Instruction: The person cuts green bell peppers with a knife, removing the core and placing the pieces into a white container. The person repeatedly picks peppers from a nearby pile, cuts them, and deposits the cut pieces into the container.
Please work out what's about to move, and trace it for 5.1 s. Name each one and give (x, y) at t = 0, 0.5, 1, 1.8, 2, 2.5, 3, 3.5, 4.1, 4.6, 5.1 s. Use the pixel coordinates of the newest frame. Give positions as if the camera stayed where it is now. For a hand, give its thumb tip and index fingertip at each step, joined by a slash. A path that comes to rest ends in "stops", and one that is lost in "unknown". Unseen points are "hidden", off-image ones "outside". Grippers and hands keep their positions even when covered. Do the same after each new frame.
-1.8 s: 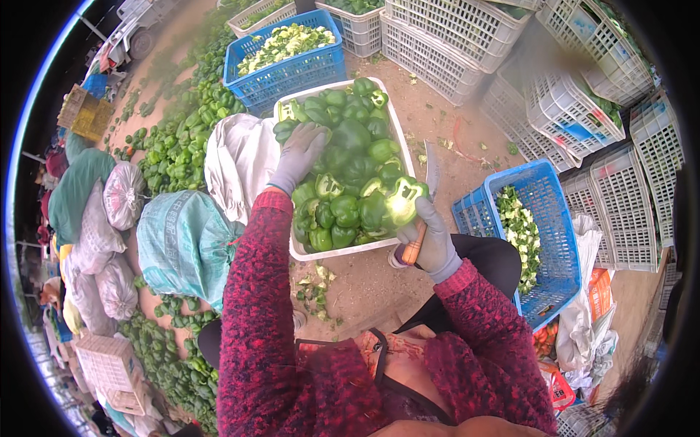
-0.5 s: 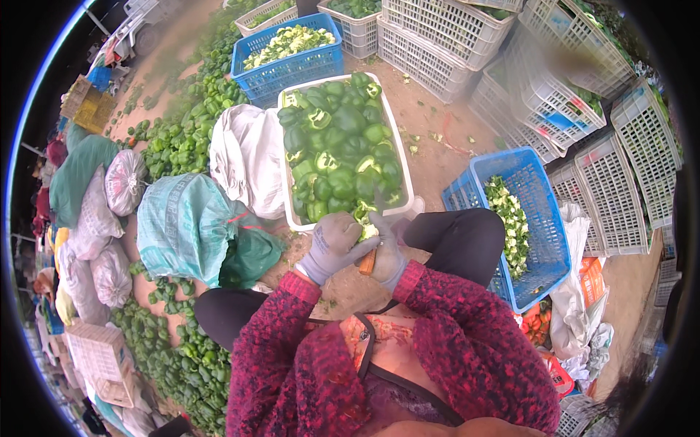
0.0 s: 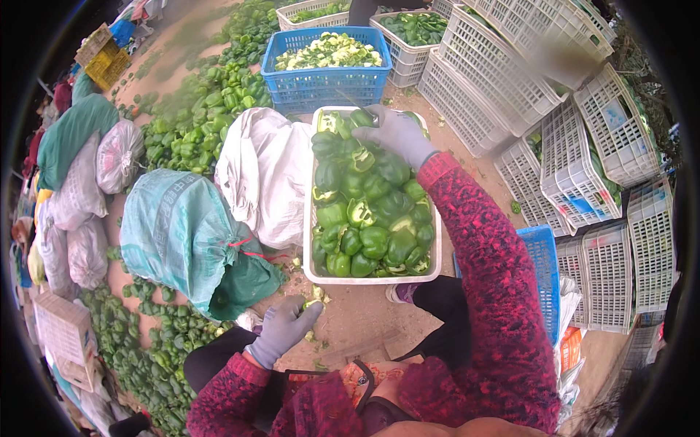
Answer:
curved knife with wooden handle: (370, 122) (338, 104) (336, 99) (522, 322) (572, 294) (483, 263) (306, 293) (355, 312) (375, 310) (417, 293) (407, 216)
green bell pepper half: (363, 119) (333, 117) stops
pale pepper core: (312, 305) (279, 320) (290, 315) (507, 333) (562, 291) hidden hidden hidden hidden hidden hidden
green bell pepper: hidden hidden hidden hidden hidden hidden (264, 286) (330, 305) (334, 308) (378, 310) (348, 282)
green bell pepper half: hidden hidden hidden hidden hidden hidden hidden hidden hidden (397, 296) (398, 210)
left hand: (320, 311)/(301, 319) (287, 320)/(278, 322) (296, 318)/(284, 322) (494, 333)/(495, 340) (361, 295)/(370, 295) (227, 300)/(218, 293) (266, 294)/(264, 280) (344, 320)/(331, 294) (343, 316)/(347, 301) (357, 317)/(376, 303) (348, 293)/(354, 275)
right hand: (360, 136)/(370, 114) (341, 116)/(345, 110) (343, 110)/(346, 100) (501, 341)/(515, 309) (554, 304)/(564, 289) (462, 277)/(463, 256) (321, 308)/(322, 292) (360, 317)/(356, 303) (373, 332)/(377, 301) (399, 306)/(386, 284) (395, 224)/(413, 198)

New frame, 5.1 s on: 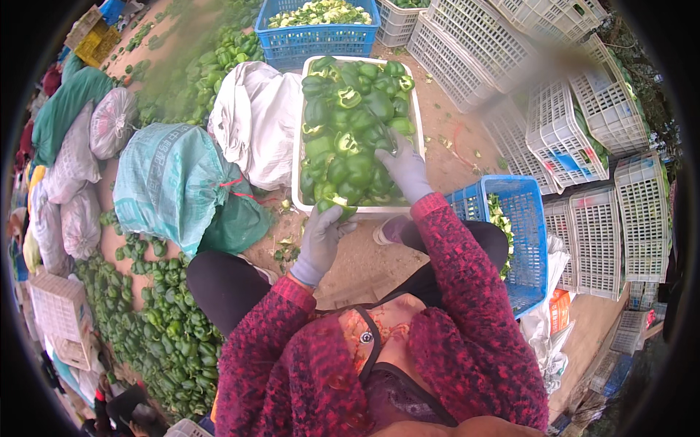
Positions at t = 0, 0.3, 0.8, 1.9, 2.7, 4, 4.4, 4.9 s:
curved knife with wooden handle: (392, 147) (404, 188) (376, 224) (529, 221) (515, 201) (389, 139) (400, 154) (517, 241)
green bell pepper: (335, 205) (357, 213) (366, 239) hidden hidden hidden hidden hidden
left hand: (334, 215)/(340, 199) (350, 233)/(353, 196) (362, 231)/(376, 221) (323, 61)/(315, 63) (314, 57)/(309, 52) (320, 85)/(321, 74) (281, 88)/(278, 83) (261, 210)/(264, 226)
right hand: (379, 153)/(397, 132) (389, 200)/(391, 178) (372, 250)/(374, 220) (521, 224)/(527, 224) (506, 199)/(506, 197) (385, 139)/(375, 150) (401, 149)/(389, 154) (513, 242)/(513, 244)

